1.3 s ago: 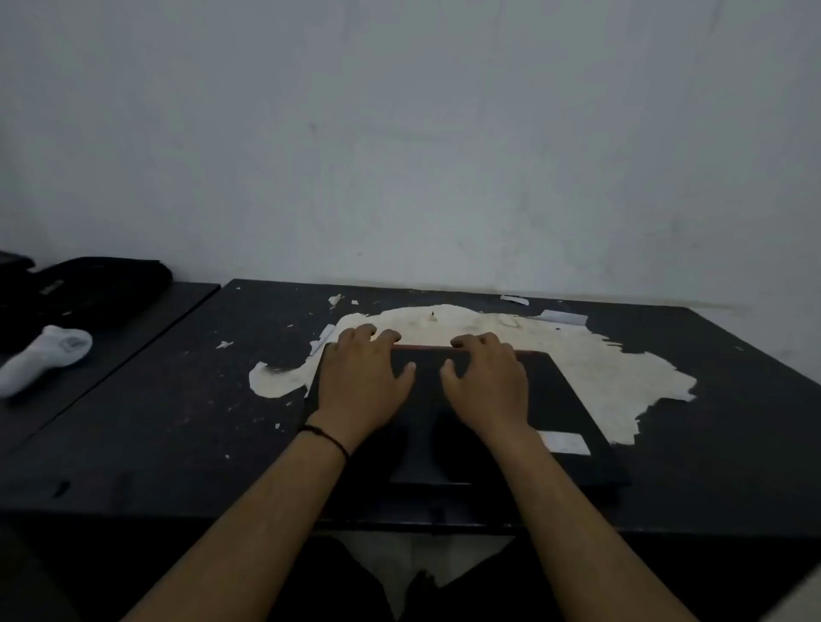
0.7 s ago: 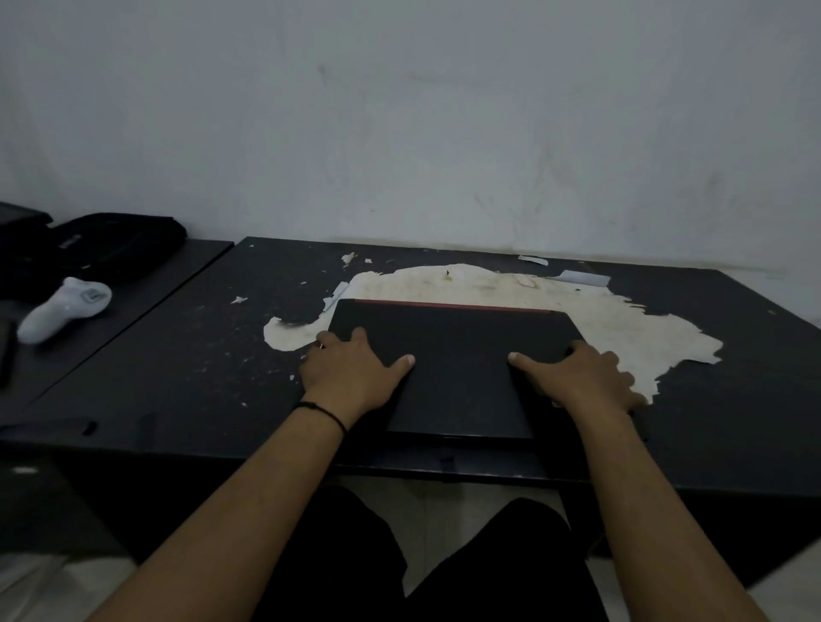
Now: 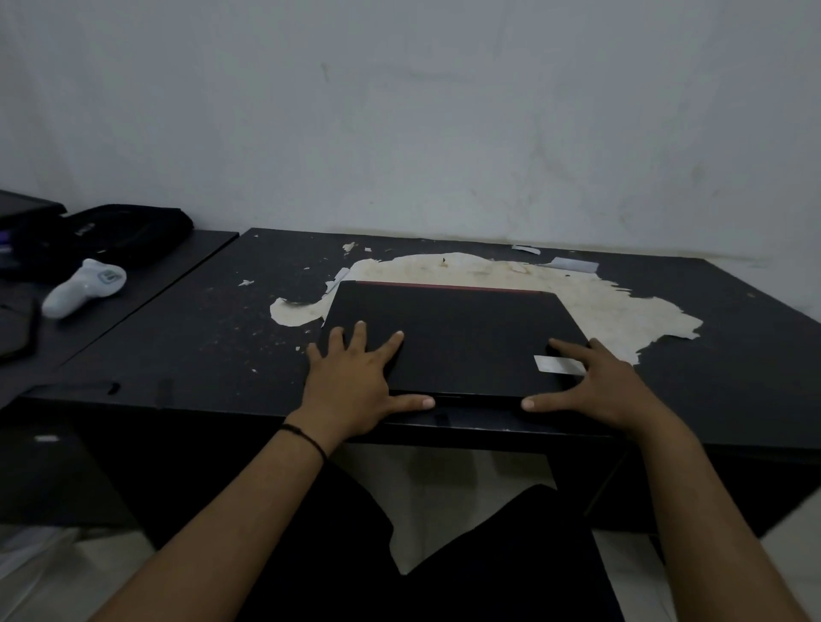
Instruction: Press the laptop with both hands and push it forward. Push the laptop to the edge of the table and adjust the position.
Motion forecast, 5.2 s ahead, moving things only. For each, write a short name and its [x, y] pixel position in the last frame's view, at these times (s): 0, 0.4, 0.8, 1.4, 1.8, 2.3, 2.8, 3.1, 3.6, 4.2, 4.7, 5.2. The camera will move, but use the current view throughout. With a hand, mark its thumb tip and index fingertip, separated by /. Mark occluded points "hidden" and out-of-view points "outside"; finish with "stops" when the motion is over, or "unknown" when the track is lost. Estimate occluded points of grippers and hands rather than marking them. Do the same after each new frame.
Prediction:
black laptop with white sticker: [453, 339] [447, 328] [439, 324] [445, 321] [453, 319] [447, 319] [445, 323] [444, 323] [441, 327] [480, 280] [584, 248] [623, 266]
left hand: [431, 400]/[398, 329] [397, 372]/[378, 311] [373, 335]/[333, 322] [385, 370]/[345, 318] [390, 368]/[365, 314] [389, 365]/[393, 310] [380, 367]/[387, 316] [381, 368]/[386, 315] [362, 362]/[381, 315] [413, 304]/[416, 278] [517, 275]/[527, 250] [561, 276]/[574, 255]
right hand: [521, 408]/[545, 341] [476, 391]/[529, 340] [514, 350]/[559, 356] [546, 330]/[567, 328] [583, 343]/[584, 339] [579, 348]/[577, 338] [464, 387]/[471, 336] [479, 389]/[475, 338] [479, 381]/[475, 338] [533, 333]/[514, 292] [628, 284]/[618, 261] [674, 315]/[662, 282]

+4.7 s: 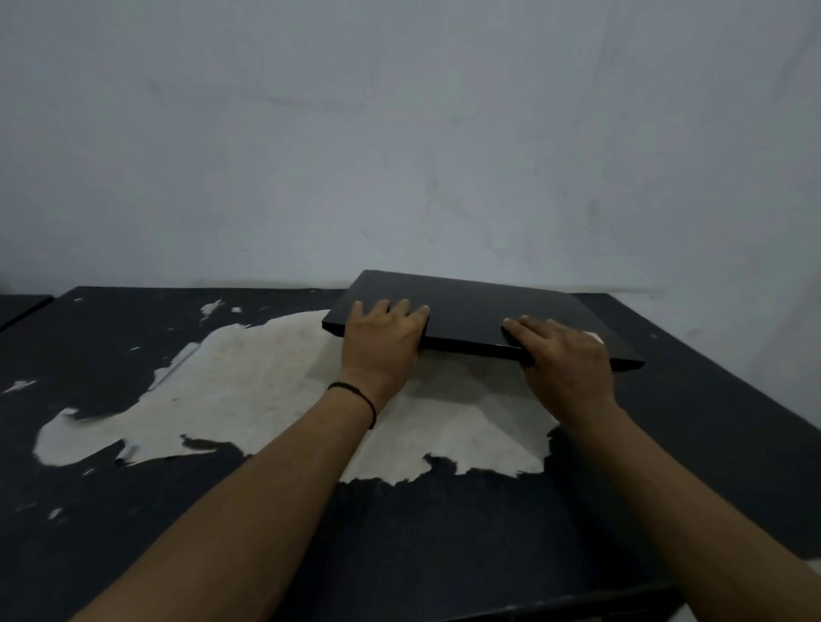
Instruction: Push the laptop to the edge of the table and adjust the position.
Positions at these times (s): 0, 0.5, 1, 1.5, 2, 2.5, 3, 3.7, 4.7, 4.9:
black laptop with white sticker: [477, 314] [524, 328] [525, 332] [529, 350] [538, 345] [573, 330] [564, 322] [559, 325] [555, 319] [552, 320]
left hand: [405, 347]/[415, 315] [459, 340]/[473, 314] [462, 354]/[469, 339] [507, 387]/[480, 349] [510, 373]/[453, 338] [554, 361]/[516, 335] [551, 353]/[516, 327] [546, 359]/[514, 335] [529, 350]/[509, 326] [529, 349]/[509, 326]
right hand: [531, 352]/[517, 325] [584, 377]/[567, 342] [580, 370]/[594, 363] [565, 371]/[555, 378] [564, 374]/[574, 370] [612, 365]/[634, 359] [608, 355]/[618, 354] [607, 339]/[663, 354] [588, 338]/[642, 333] [590, 337]/[633, 332]

